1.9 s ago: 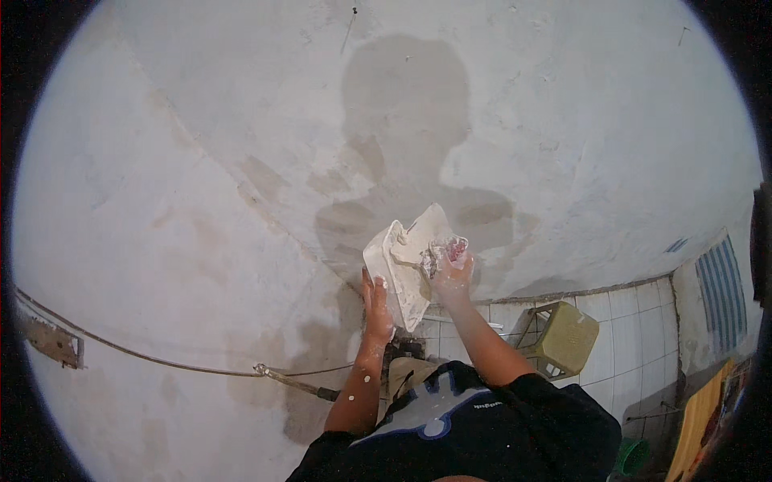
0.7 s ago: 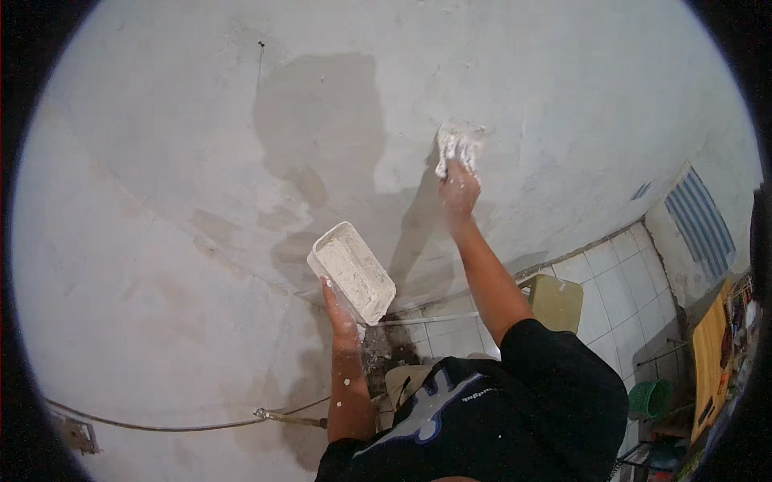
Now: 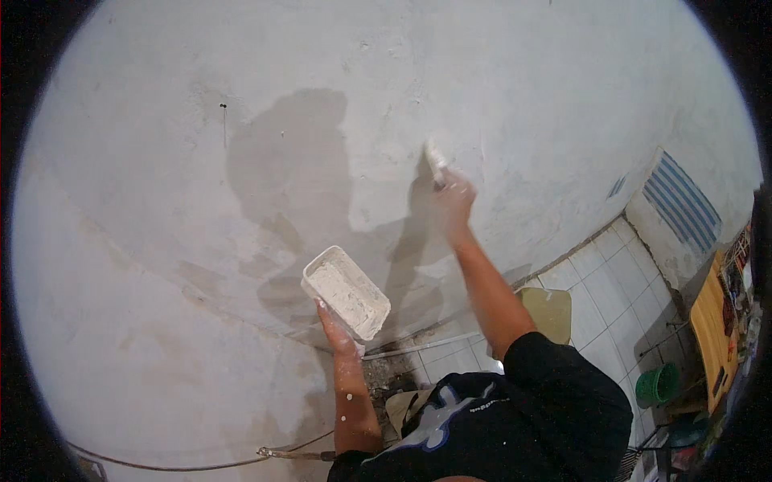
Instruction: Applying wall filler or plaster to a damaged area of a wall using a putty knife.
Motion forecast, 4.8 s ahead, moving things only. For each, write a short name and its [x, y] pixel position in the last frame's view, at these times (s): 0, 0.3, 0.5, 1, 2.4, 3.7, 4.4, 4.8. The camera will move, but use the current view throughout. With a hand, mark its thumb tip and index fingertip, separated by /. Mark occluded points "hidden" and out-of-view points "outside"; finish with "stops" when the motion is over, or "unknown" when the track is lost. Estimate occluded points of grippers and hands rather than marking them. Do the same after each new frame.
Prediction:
white plastic tub of filler: [346, 293] [347, 290] [348, 287] [345, 286] [333, 298] [335, 296] [328, 293] [338, 294]
wide putty knife: [437, 164] [401, 232] [442, 192] [415, 221] [393, 202] [400, 184] [397, 230] [403, 240]
right hand: [443, 186]/[442, 171] [415, 242]/[408, 231] [444, 215]/[442, 201] [419, 245]/[415, 237] [397, 226]/[390, 206] [424, 201]/[408, 180] [413, 236]/[408, 227] [417, 243]/[411, 227]

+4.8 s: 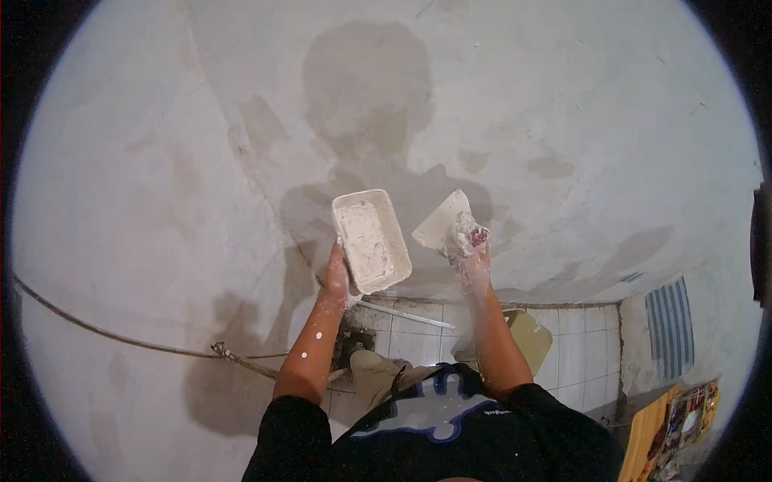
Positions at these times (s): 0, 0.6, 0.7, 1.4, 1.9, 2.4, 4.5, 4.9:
white plastic tub of filler: [372, 241] [371, 239] [373, 238] [377, 233] [370, 237] [371, 237] [339, 235] [338, 235]
wide putty knife: [450, 225] [439, 228] [442, 227] [416, 239] [411, 244] [432, 236] [406, 212] [438, 189]
left hand: [336, 239]/[356, 229] [337, 236]/[359, 227] [340, 236]/[362, 226] [351, 230]/[371, 221] [346, 232]/[364, 225] [346, 238]/[363, 231] [315, 227]/[335, 223] [312, 231]/[333, 225]
right hand: [460, 233]/[460, 218] [448, 247]/[448, 233] [445, 246]/[445, 233] [423, 261]/[423, 242] [421, 262]/[423, 249] [443, 244]/[443, 239] [409, 211]/[410, 205] [433, 201]/[438, 192]

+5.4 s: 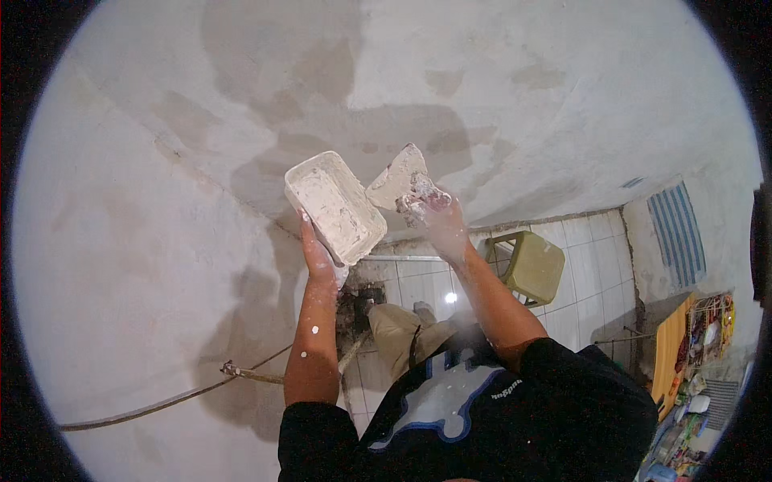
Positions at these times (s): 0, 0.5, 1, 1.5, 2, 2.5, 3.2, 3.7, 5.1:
white plastic tub of filler: [335, 207] [325, 201] [322, 195] [314, 187] [343, 199] [342, 207] [360, 217] [378, 235] [398, 315]
wide putty knife: [403, 181] [392, 178] [373, 196] [408, 170] [379, 163] [428, 165] [423, 206] [439, 191] [419, 209]
left hand: [302, 215]/[323, 197] [296, 212]/[315, 190] [288, 204]/[305, 182] [283, 203]/[301, 181] [326, 212]/[329, 198] [316, 210]/[335, 196] [342, 212]/[347, 213] [357, 237]/[361, 234] [378, 328]/[381, 317]
right hand: [411, 208]/[410, 188] [406, 199]/[402, 188] [393, 222]/[383, 197] [429, 178]/[419, 167] [392, 188]/[396, 170] [443, 171]/[441, 157] [432, 205]/[429, 202] [454, 188]/[446, 186] [428, 208]/[426, 204]

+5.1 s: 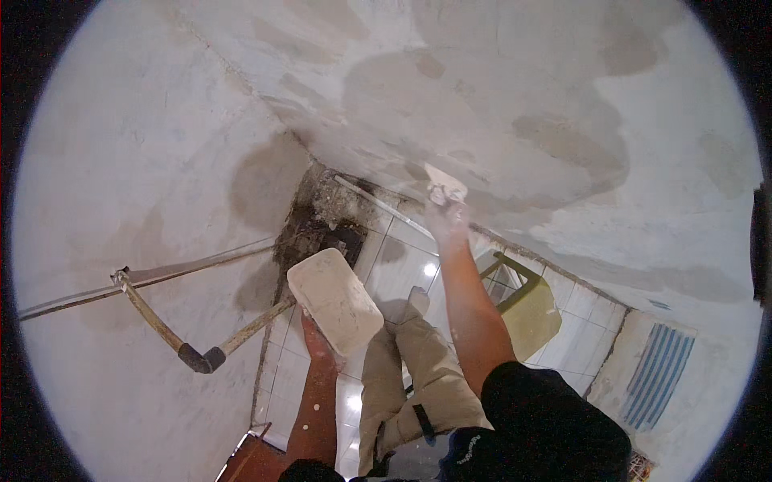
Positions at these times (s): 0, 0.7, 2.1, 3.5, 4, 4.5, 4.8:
white plastic tub of filler: [335, 301] [344, 274] [175, 379] hidden outside hidden hidden
wide putty knife: [445, 183] [490, 160] outside outside hidden hidden hidden
left hand: [300, 307]/[317, 290] [312, 275]/[333, 265] [139, 414]/[165, 324] unknown
right hand: [457, 188]/[458, 182] [494, 170]/[495, 165] outside outside/[582, 471] unknown

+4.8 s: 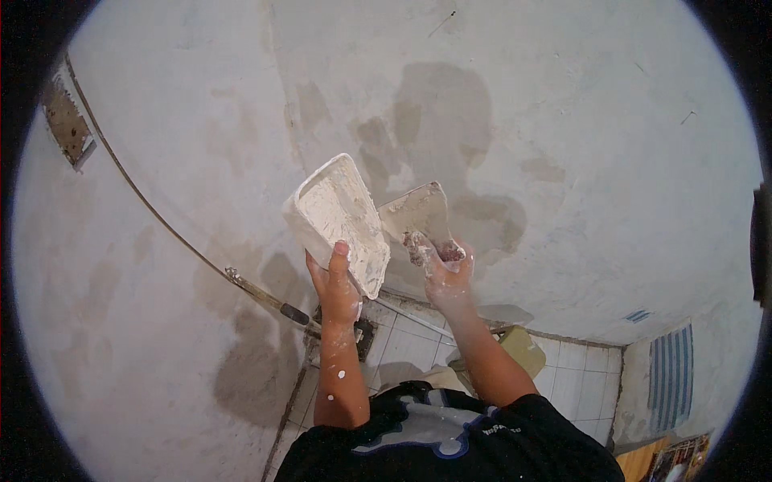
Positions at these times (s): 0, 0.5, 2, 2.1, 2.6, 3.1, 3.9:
white plastic tub of filler: [339, 223] [347, 217] [351, 224] [368, 229] [385, 236] [405, 251] [394, 296]
wide putty knife: [419, 219] [414, 218] [454, 232] [450, 233] [436, 245] [411, 260] [453, 313]
left hand: [340, 243]/[323, 221] [353, 232]/[332, 211] [331, 245]/[352, 225] [342, 248]/[364, 229] [349, 243]/[373, 225] [377, 245]/[397, 242] [376, 284]/[386, 289]
right hand: [423, 247]/[421, 232] [418, 249]/[415, 234] [480, 244]/[474, 231] [466, 250]/[465, 236] [450, 257]/[446, 257] [425, 268]/[419, 265] [460, 316]/[461, 315]

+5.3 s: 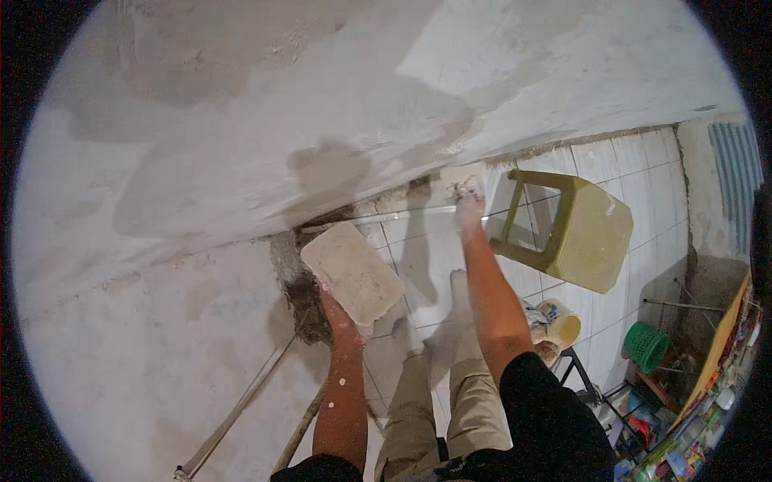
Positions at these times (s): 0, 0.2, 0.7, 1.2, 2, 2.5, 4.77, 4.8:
white plastic tub of filler: [352, 274] [353, 271] [327, 275] [333, 294] [321, 289] [320, 292] [368, 240] [371, 238]
wide putty knife: [460, 184] [468, 162] [406, 185] [455, 163] [466, 154] [397, 191] [418, 190] [420, 191]
left hand: [320, 285]/[335, 266] [311, 282]/[325, 268] [294, 289]/[313, 264] [300, 306]/[318, 283] [288, 306]/[301, 278] [292, 308]/[307, 284] [349, 246]/[350, 238] [354, 243]/[353, 236]
right hand: [462, 188]/[467, 176] [460, 171]/[465, 159] [413, 203]/[417, 189] [440, 170]/[450, 161] [464, 166]/[467, 159] [405, 204]/[400, 196] [425, 199]/[426, 194] [430, 200]/[431, 196]

